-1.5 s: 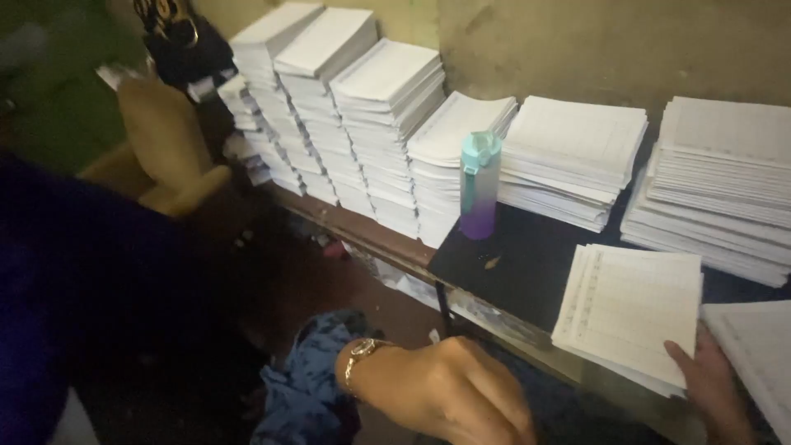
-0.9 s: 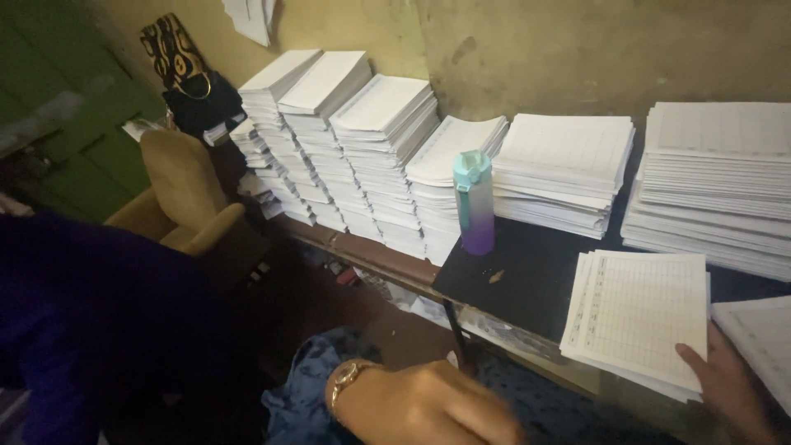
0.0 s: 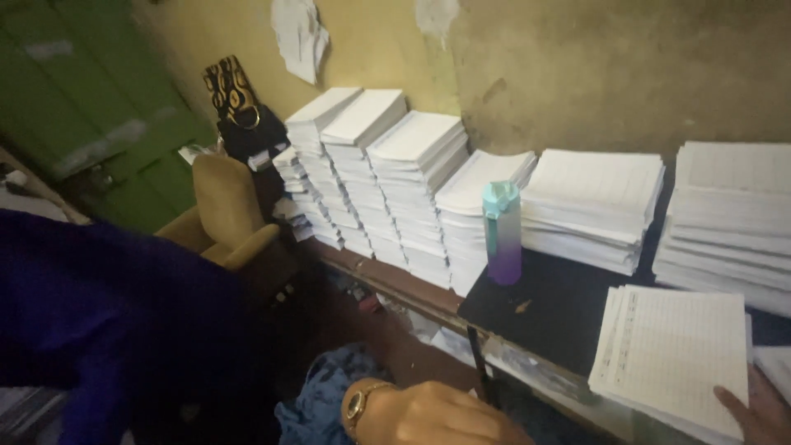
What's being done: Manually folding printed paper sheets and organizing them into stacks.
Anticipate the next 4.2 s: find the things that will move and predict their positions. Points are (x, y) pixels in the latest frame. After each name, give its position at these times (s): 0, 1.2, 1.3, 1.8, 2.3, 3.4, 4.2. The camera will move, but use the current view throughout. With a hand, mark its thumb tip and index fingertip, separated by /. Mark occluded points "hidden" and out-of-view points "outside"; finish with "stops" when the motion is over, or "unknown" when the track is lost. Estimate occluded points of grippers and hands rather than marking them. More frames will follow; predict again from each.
small clear plastic wrapper: hidden (480, 298) (484, 292) (498, 293) (491, 292) (492, 301) (520, 341)
bunch of cream printed sheets: (674, 358) (679, 355) (679, 355) (671, 350) (662, 345) (667, 349) (671, 350)
left hand: outside (480, 300)/(487, 289) (487, 288)/(491, 279) (503, 295)/(490, 282) (499, 298)/(484, 286) (488, 310)/(484, 288) (510, 345)/(519, 312)
right hand: (709, 380)/(734, 357) (721, 387)/(731, 357) (725, 390)/(740, 363) (710, 379)/(724, 349) (702, 376)/(719, 346) (708, 380)/(720, 350) (715, 379)/(725, 353)

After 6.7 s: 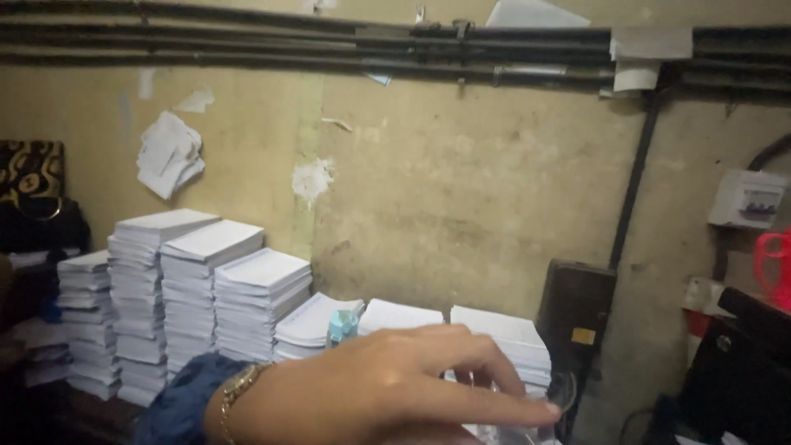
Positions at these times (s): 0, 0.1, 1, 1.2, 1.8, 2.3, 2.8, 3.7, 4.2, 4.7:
small clear plastic wrapper: (525, 418) (525, 414) (400, 427) (338, 413) (327, 441) (327, 441) (300, 432) hidden hidden hidden
bunch of cream printed sheets: hidden hidden (449, 443) outside outside outside outside outside outside outside
left hand: (483, 439)/(546, 417) (481, 437)/(541, 421) (383, 413)/(402, 407) (327, 416)/(335, 410) outside/(313, 427) outside/(412, 442) outside/(326, 435) outside outside outside
right hand: outside/(266, 411) (250, 441)/(269, 407) outside/(481, 443) outside outside outside outside outside outside outside

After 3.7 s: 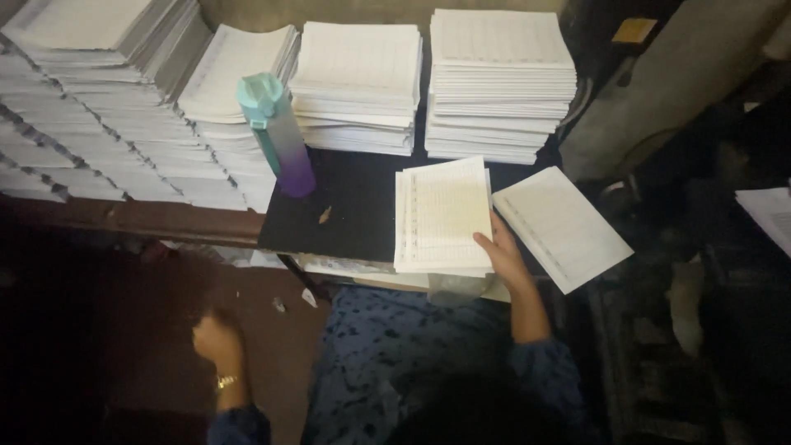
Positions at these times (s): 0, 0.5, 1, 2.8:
left hand: (218, 320)/(222, 323) (230, 308)/(219, 298) (349, 289)/(349, 268) (426, 263)/(441, 232)
right hand: (474, 234)/(482, 209) (472, 229)/(475, 204) (468, 227)/(478, 200) outside

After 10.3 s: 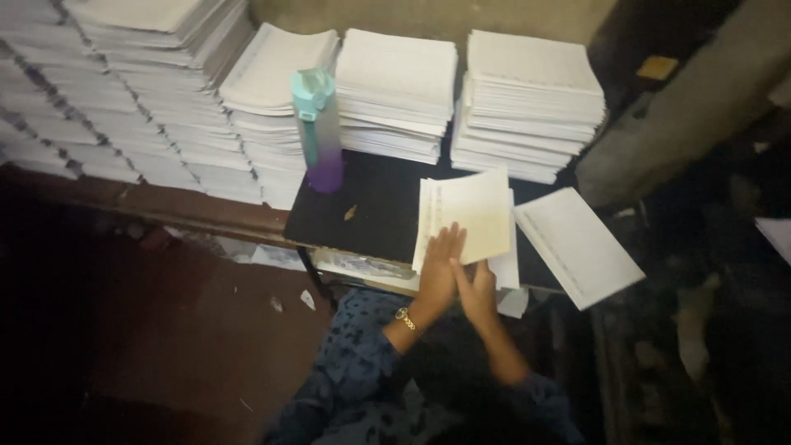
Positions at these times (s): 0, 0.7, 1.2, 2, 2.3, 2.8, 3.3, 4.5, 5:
left hand: (458, 262)/(465, 230) (344, 251)/(319, 231) (357, 225)/(353, 222) (311, 207)/(304, 214) (234, 246)/(225, 228) (397, 212)/(373, 185) (210, 284)/(208, 274) (317, 358)/(310, 356) (371, 352)/(360, 333)
right hand: (456, 261)/(471, 251) (480, 254)/(475, 268) (480, 259)/(475, 271) (481, 259)/(479, 258) (481, 260)/(483, 250) (480, 259)/(485, 247) (477, 255)/(483, 249) (481, 259)/(492, 248) (476, 261)/(486, 253)

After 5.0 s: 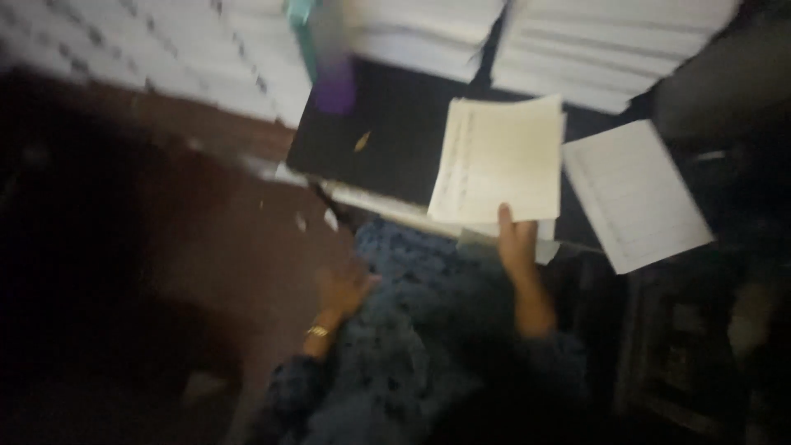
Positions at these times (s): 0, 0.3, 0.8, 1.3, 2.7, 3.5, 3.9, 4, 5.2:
bunch of cream printed sheets: (499, 161) (502, 157) (483, 159) (487, 162) (488, 169) (486, 164) (489, 158) (491, 162) (493, 164)
folded white printed sheet: hidden hidden (533, 187) (533, 187) (619, 156) (644, 203) stops
left hand: (381, 282)/(372, 260) (320, 286)/(314, 257) (413, 227)/(419, 220) (487, 240)/(501, 199) (472, 230)/(480, 188) (478, 225)/(480, 202) (459, 215)/(472, 177) (439, 204)/(451, 183) (470, 215)/(472, 196)
right hand: (505, 203)/(519, 192) (505, 201)/(515, 190) (484, 200)/(490, 184) (501, 204)/(508, 189) (625, 220)/(662, 169) (525, 189)/(531, 168) (511, 205)/(535, 169) (518, 206)/(541, 169) (536, 187)/(537, 168)

